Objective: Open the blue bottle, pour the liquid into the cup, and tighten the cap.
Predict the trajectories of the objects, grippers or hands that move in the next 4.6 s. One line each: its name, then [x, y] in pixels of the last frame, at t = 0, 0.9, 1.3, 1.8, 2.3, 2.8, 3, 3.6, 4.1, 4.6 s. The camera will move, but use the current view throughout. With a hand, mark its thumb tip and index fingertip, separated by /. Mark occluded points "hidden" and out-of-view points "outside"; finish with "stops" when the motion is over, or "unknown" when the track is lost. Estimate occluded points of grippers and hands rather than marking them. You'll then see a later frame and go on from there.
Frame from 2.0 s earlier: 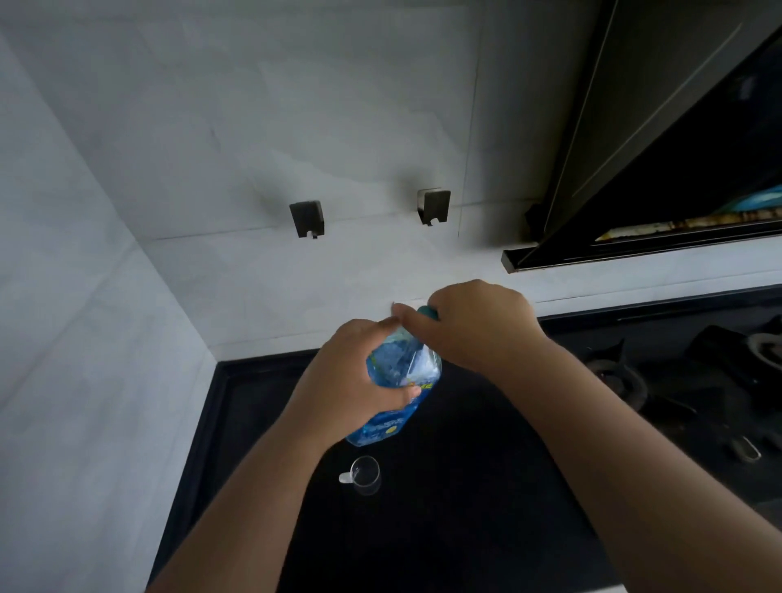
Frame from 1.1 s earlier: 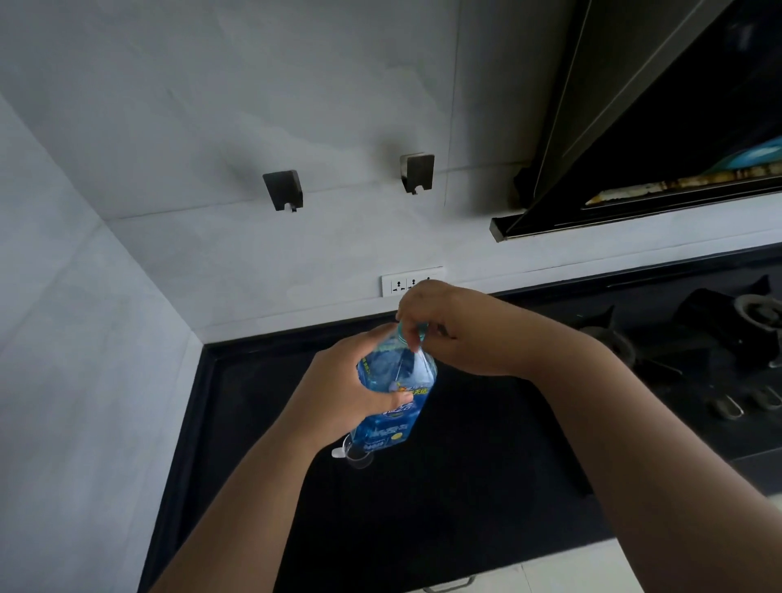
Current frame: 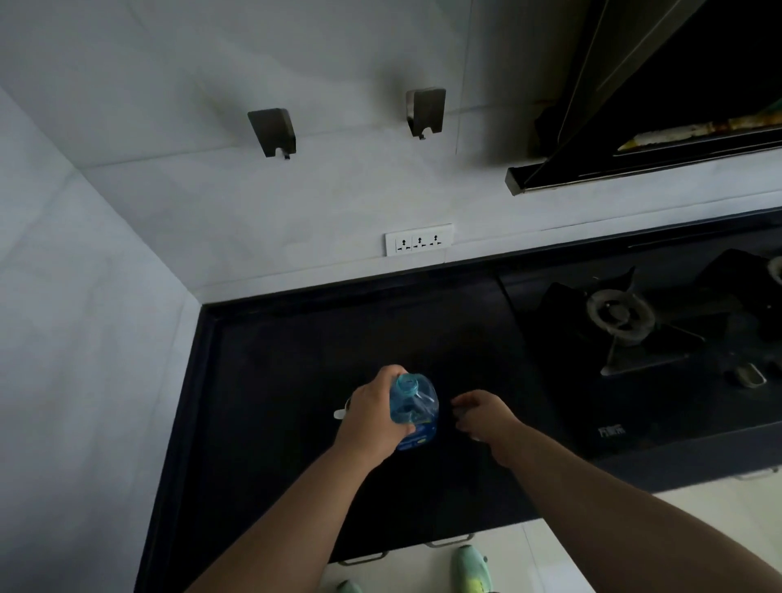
blue plastic bottle: [415, 408] [413, 406] [407, 408] [410, 406] [416, 401] [454, 265] [471, 167] [509, 175] [490, 174] [485, 169]
transparent glass cup: [343, 412] [343, 412] [355, 410] [356, 414] [343, 395] [324, 298] [257, 219] [249, 279] [232, 303] [245, 293]
left hand: [419, 428]/[413, 379] [412, 425]/[408, 376] [348, 414]/[344, 380] [348, 429]/[351, 430] [341, 406]/[354, 412] [321, 281]/[297, 331] [271, 225]/[228, 292] [274, 259]/[221, 325] [262, 280]/[222, 348] [260, 280]/[213, 340]
right hand: [460, 425]/[453, 408] [420, 435]/[419, 369] [410, 432]/[411, 373] [410, 430]/[423, 374] [397, 413]/[432, 376] [413, 286]/[475, 207] [427, 232]/[489, 99] [472, 245]/[480, 92] [466, 250]/[451, 103] [472, 231]/[445, 92]

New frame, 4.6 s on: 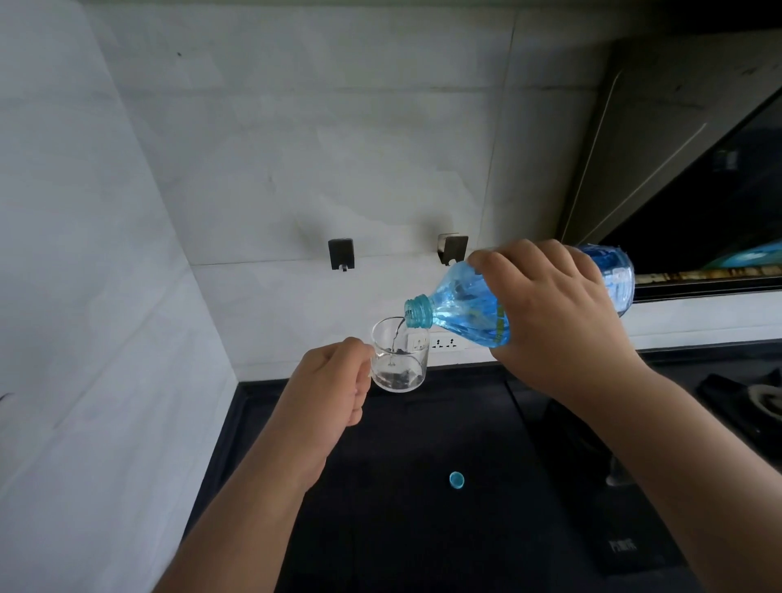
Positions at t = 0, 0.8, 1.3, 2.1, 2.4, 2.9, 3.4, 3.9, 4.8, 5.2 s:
blue plastic bottle: [503, 301] [505, 294] [506, 303] [462, 447] [453, 496] [451, 499] [450, 500] [439, 504] stops
teal bottle cap: [457, 481] [457, 481] [457, 481] hidden hidden hidden hidden hidden [462, 481] [474, 503]
transparent glass cup: [398, 355] [398, 364] [401, 374] [393, 435] [383, 476] [384, 505] [386, 503] [379, 511] stops
left hand: [361, 355]/[344, 387] [362, 367]/[343, 387] [373, 374]/[348, 391] [380, 443]/[378, 468] [376, 489]/[383, 515] [379, 513]/[392, 531] [382, 508]/[390, 524] [432, 545]/[426, 464] [439, 528]/[431, 467] [439, 532]/[430, 472]
right hand: [494, 337]/[481, 260] [502, 328]/[490, 255] [503, 338]/[491, 266] [453, 463]/[473, 411] [453, 517]/[462, 462] [459, 519]/[461, 466] [458, 522]/[461, 466] [446, 527]/[444, 469] [470, 514]/[454, 499] [480, 509]/[469, 493]

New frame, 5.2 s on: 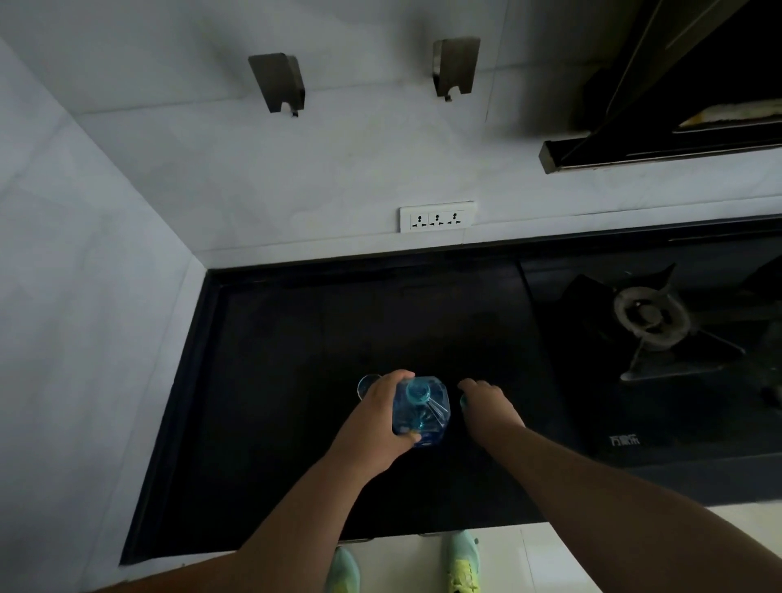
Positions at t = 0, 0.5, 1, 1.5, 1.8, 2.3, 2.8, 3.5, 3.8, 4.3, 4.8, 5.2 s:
blue plastic bottle: [422, 410] [430, 406] [411, 402] [402, 401] [409, 412] [405, 412] [403, 400] [404, 389] [402, 388] [405, 382] [413, 373] [448, 376]
teal bottle cap: [463, 401] [491, 350] [479, 425] hidden hidden hidden hidden hidden hidden hidden [508, 286] [705, 296]
left hand: [418, 436]/[412, 374] [445, 433]/[418, 371] [447, 414]/[415, 305] [433, 420]/[413, 315] [443, 433]/[432, 315] [442, 428]/[422, 302] [445, 415]/[421, 276] [446, 413]/[424, 279] [439, 406]/[429, 277] [445, 407]/[432, 287] [447, 383]/[428, 274] [477, 389]/[472, 288]
right hand: [471, 403]/[461, 386] [468, 354]/[488, 334] [447, 334]/[424, 276] [451, 348]/[422, 300] [488, 355]/[435, 334] [510, 291]/[427, 328] [495, 247]/[399, 274] [433, 322]/[430, 266] [474, 265]/[403, 280] [386, 283]/[523, 259] [448, 283]/[425, 238] [473, 268]/[508, 257]

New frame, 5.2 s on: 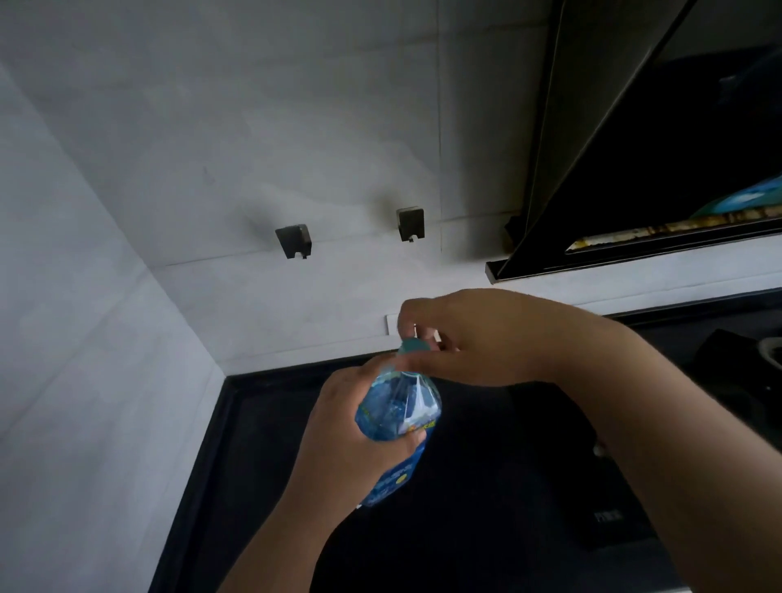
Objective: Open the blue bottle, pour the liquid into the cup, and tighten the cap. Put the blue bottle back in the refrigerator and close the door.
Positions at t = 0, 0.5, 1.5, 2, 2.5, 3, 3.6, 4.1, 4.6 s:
blue plastic bottle: [398, 425] [412, 415] [373, 390] [371, 393] [558, 504] outside hidden hidden hidden
teal bottle cap: [414, 348] [424, 336] [416, 346] [405, 373] [612, 431] hidden hidden hidden hidden
left hand: [423, 437]/[406, 365] [436, 422]/[407, 355] [390, 418]/[376, 348] [378, 429]/[383, 355] [552, 551]/[613, 447] unknown
right hand: [392, 351]/[422, 345] [402, 351]/[444, 346] [381, 334]/[431, 357] [405, 333]/[423, 394] outside/[612, 512] outside unknown

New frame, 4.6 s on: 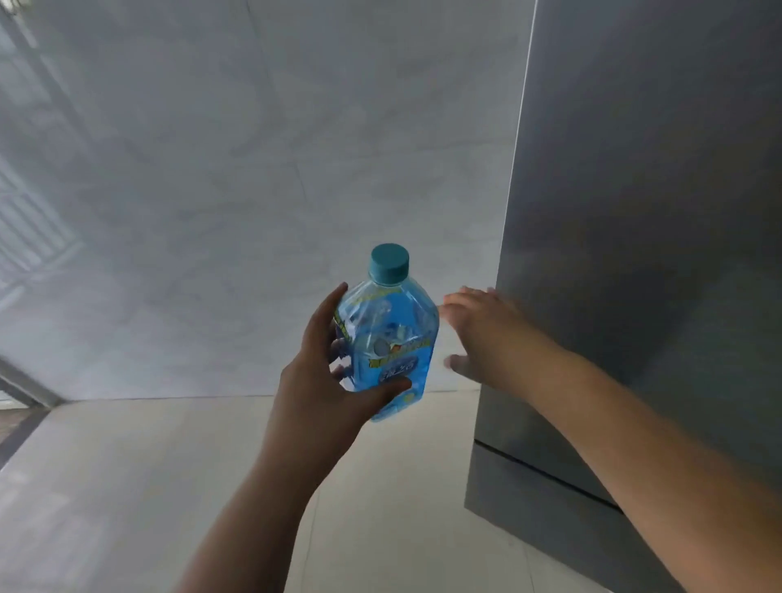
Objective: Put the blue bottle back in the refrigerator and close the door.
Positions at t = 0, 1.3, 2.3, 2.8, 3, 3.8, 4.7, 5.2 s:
blue plastic bottle: [386, 340] [403, 312] outside outside outside outside outside outside
teal bottle cap: [390, 262] [450, 254] outside hidden hidden outside hidden hidden
gray refrigerator door: [648, 245] outside hidden hidden hidden hidden hidden hidden
left hand: [406, 391]/[353, 293] [372, 335]/[418, 263] outside outside outside outside outside outside
right hand: [440, 354]/[434, 309] [458, 353]/[474, 365] outside unknown

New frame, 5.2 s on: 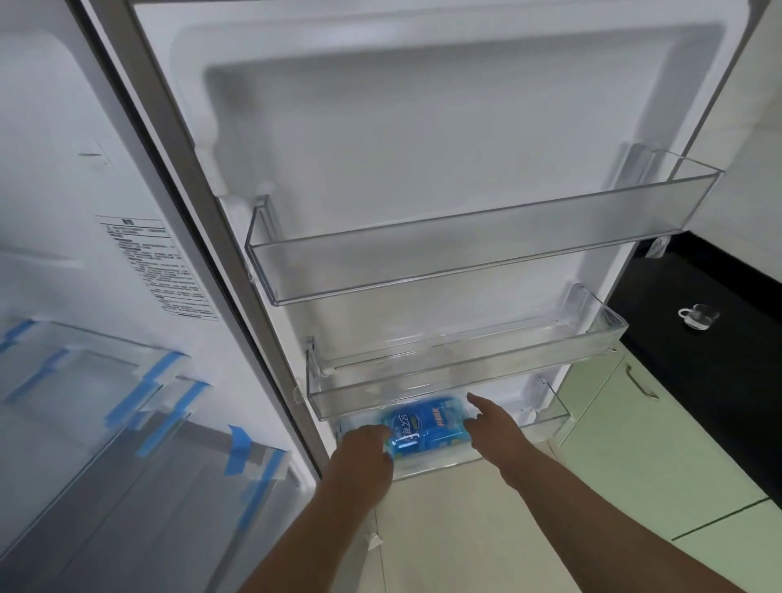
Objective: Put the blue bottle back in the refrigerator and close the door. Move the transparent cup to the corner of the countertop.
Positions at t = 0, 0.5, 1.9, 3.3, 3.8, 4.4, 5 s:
blue plastic bottle: [418, 427] [380, 426] [380, 426] hidden hidden hidden hidden
gray refrigerator door: [440, 226] [440, 226] outside outside outside outside hidden
left hand: [384, 449]/[390, 427] [502, 374]/[497, 318] outside unknown
right hand: [467, 416]/[465, 403] [558, 394]/[552, 369] unknown

